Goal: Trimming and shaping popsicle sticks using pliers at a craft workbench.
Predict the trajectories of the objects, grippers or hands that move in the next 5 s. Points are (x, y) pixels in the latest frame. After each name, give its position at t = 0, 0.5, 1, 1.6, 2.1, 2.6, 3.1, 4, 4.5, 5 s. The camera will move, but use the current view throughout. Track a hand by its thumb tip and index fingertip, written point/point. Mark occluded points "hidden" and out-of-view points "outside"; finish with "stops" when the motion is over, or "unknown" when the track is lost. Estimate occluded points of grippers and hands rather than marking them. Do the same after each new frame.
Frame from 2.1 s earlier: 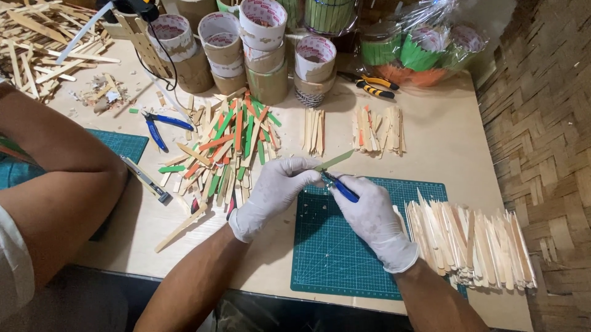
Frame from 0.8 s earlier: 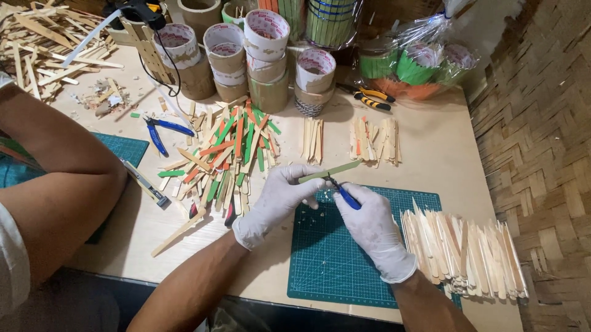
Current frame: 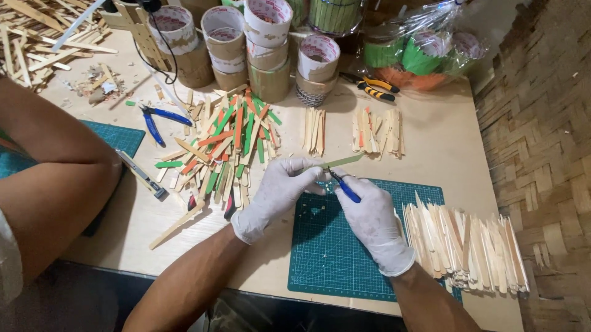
blue-handled cutting pliers: (345, 187) (345, 188) (345, 188) (345, 188) (345, 189) (345, 189) (343, 187) (388, 169) (378, 175) (356, 179)
olive green popsicle stick: (334, 164) (334, 166) (334, 166) (333, 165) (334, 166) (335, 166) (336, 165) (345, 170) (334, 162) (292, 140)
left hand: (324, 171)/(331, 162) (324, 172)/(332, 163) (324, 171)/(330, 161) (325, 172)/(330, 162) (326, 172)/(332, 164) (327, 172)/(333, 163) (322, 170)/(326, 158) (328, 173)/(336, 171) (326, 171)/(325, 158) (314, 153)/(319, 150)
right hand: (334, 188)/(336, 174) (336, 189)/(337, 178) (336, 189)/(336, 180) (331, 186)/(336, 186) (333, 187)/(337, 188) (333, 188)/(339, 189) (337, 189)/(342, 166) (363, 166)/(364, 171) (352, 169)/(353, 173) (339, 179)/(332, 184)

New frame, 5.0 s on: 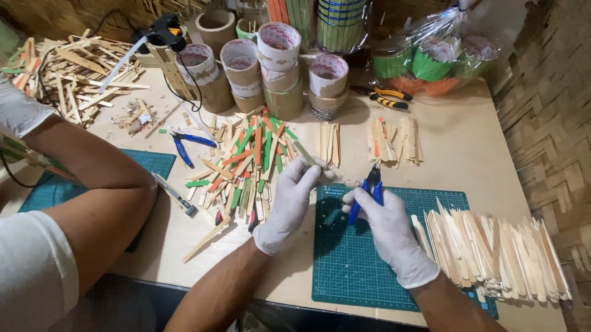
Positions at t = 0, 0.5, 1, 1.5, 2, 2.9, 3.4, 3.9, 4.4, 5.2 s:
blue-handled cutting pliers: (371, 188) (367, 196) (365, 199) (365, 199) (366, 201) (363, 196) (362, 199) stops
olive green popsicle stick: (306, 155) (334, 173) (338, 178) (340, 181) (342, 181) (340, 177) (336, 179) (338, 181) (335, 181) (333, 182)
left hand: (327, 165)/(332, 163) (331, 178)/(337, 167) (336, 185)/(341, 173) (336, 186)/(343, 176) (337, 186)/(344, 173) (345, 181)/(341, 169) (341, 180)/(339, 170) (349, 188)/(341, 171) (345, 185)/(338, 173) (341, 183)/(337, 180)
right hand: (354, 189)/(348, 195) (357, 195)/(354, 183) (356, 198)/(355, 187) (356, 198)/(356, 188) (361, 201)/(360, 190) (359, 199)/(357, 192) (353, 197)/(355, 195) (351, 196)/(356, 198) (356, 195)/(357, 197) (350, 197)/(353, 187)

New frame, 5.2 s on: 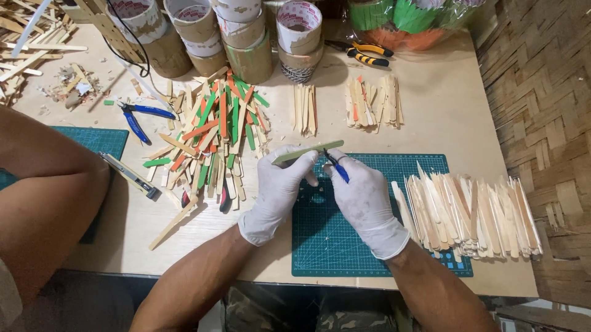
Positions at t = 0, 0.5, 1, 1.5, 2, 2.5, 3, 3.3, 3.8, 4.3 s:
blue-handled cutting pliers: (338, 168) (334, 168) (334, 170) (336, 170) (336, 167) (337, 166) (329, 173) (372, 150) (359, 156) (355, 160)
left hand: (317, 152)/(313, 148) (314, 155)/(311, 148) (314, 155)/(312, 148) (316, 156)/(313, 149) (315, 148)/(311, 138) (306, 138)/(316, 143) (297, 132)/(307, 143) (307, 135)/(310, 137) (326, 156)/(320, 146) (322, 158)/(320, 153)
right hand: (328, 166)/(331, 154) (328, 163)/(333, 171) (329, 162)/(336, 179) (330, 165)/(337, 182) (325, 162)/(335, 172) (323, 170)/(334, 155) (314, 176)/(311, 157) (341, 141)/(347, 146) (330, 153)/(337, 158) (328, 154)/(327, 161)

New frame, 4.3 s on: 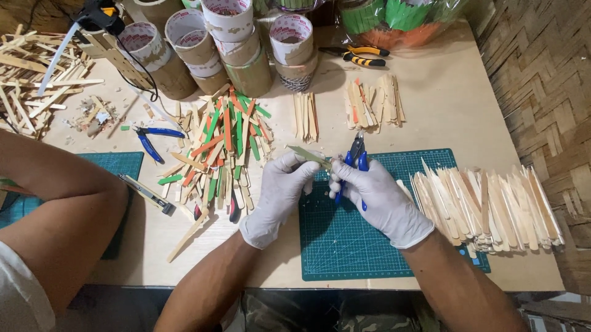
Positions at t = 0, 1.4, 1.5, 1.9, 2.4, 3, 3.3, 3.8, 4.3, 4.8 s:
blue-handled cutting pliers: (356, 161) (354, 158) (355, 158) (337, 176) stops
olive green popsicle stick: (313, 158) (312, 154) (304, 146) (307, 150) (311, 150) (313, 153) stops
left hand: (323, 162)/(320, 157) (311, 150)/(310, 152) (302, 145)/(300, 144) (310, 151)/(306, 143) (313, 152)/(307, 149) (318, 154)/(313, 146) (316, 155)/(310, 153) (317, 156)/(311, 146) (318, 154)/(310, 149) (316, 155)/(308, 154)
right hand: (329, 158)/(329, 165) (329, 152)/(325, 158) (337, 157)/(331, 162) (327, 174)/(330, 176) (329, 175)/(335, 169) (330, 174)/(337, 172) (331, 173)/(337, 173) (332, 174)/(336, 170) (328, 171)/(338, 181) (328, 163)/(340, 184)

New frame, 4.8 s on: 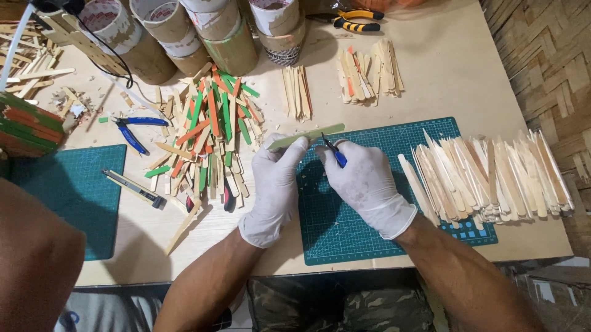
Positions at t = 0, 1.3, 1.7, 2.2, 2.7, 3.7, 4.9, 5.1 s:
blue-handled cutting pliers: (335, 153) (361, 134) (351, 141) (349, 153) (348, 156) (343, 155) (354, 137) (352, 139)
olive green popsicle stick: (307, 136) (317, 134) (300, 124) (330, 128) (333, 135) (333, 134) (314, 127) (310, 130)
left hand: (311, 134)/(302, 135) (326, 137)/(322, 130) (315, 134)/(315, 134) (320, 147)/(324, 138) (321, 148)/(323, 137) (322, 148)/(323, 137) (315, 130)/(314, 127) (316, 136)/(313, 132)
right hand: (324, 143)/(338, 164) (321, 141)/(325, 141) (323, 140)/(322, 147) (337, 152)/(339, 141) (337, 156)/(340, 146) (333, 157)/(343, 154) (322, 146)/(327, 146) (322, 150)/(327, 147)

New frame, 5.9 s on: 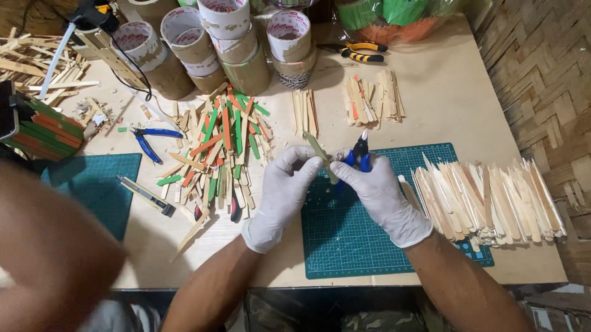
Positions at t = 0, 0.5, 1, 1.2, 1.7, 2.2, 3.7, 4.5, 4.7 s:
blue-handled cutting pliers: (358, 156) (354, 165) (357, 159) (352, 161) (347, 170) (333, 187) (330, 163) (329, 169) (329, 170)
olive green popsicle stick: (320, 156) (312, 151) (318, 149) (315, 146) (308, 144) (242, 113) (257, 119) (289, 135) (291, 134)
left hand: (328, 158)/(322, 156) (323, 158)/(320, 165) (327, 160)/(328, 162) (323, 159)/(326, 162) (315, 155)/(323, 162) (252, 121)/(252, 120) (273, 128)/(272, 130) (305, 142)/(303, 148) (306, 143)/(305, 147)
right hand: (324, 161)/(331, 164) (328, 166)/(332, 167) (329, 163)/(333, 157) (325, 163)/(330, 160) (321, 163)/(323, 163) (303, 187)/(304, 184) (303, 174)/(315, 176) (320, 174)/(317, 178) (318, 175)/(315, 172)

